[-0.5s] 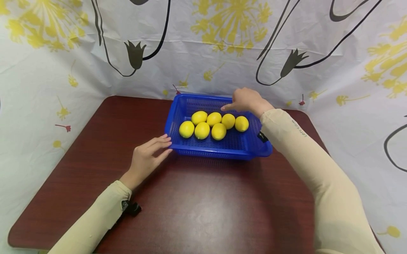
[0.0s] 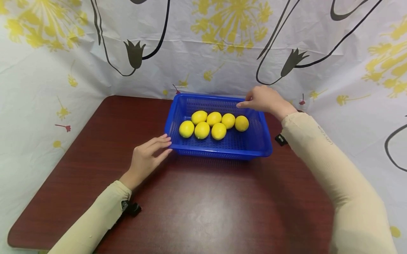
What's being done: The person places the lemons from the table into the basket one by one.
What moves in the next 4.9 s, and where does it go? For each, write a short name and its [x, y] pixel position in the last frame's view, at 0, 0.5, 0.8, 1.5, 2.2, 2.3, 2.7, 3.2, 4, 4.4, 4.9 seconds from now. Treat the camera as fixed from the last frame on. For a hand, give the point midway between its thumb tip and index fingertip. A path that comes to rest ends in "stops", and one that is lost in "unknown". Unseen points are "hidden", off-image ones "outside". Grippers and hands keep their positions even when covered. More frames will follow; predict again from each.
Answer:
right hand: [246, 108] [264, 102] [271, 102] [288, 104] [296, 114] [296, 116] [297, 125] [297, 134] [297, 136] [298, 135] [303, 133]

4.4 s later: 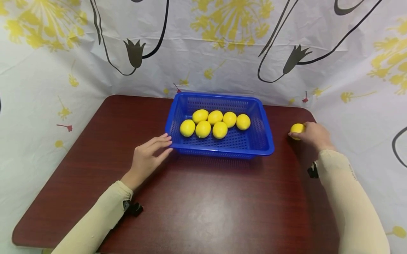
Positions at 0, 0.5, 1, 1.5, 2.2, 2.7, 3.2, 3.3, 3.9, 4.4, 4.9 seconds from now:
yellow lemon: [298, 131] [303, 128] [307, 122] [311, 115] [307, 112] [301, 106] [293, 100] [292, 99] [282, 96] [268, 95] [254, 98]
right hand: [301, 133] [305, 131] [310, 125] [314, 119] [310, 116] [305, 109] [296, 103] [295, 102] [284, 99] [270, 97] [256, 102]

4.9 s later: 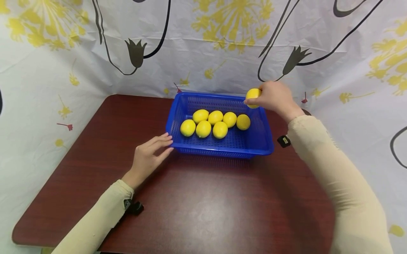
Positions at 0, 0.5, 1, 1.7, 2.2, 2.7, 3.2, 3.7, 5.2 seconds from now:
yellow lemon: [254, 98] [246, 104] [241, 113] [238, 121] [237, 122] [236, 124] [236, 125] [237, 126] [234, 132]
right hand: [256, 102] [249, 107] [244, 114] [238, 121] [237, 121] [237, 125] [235, 123] [234, 123] [232, 128]

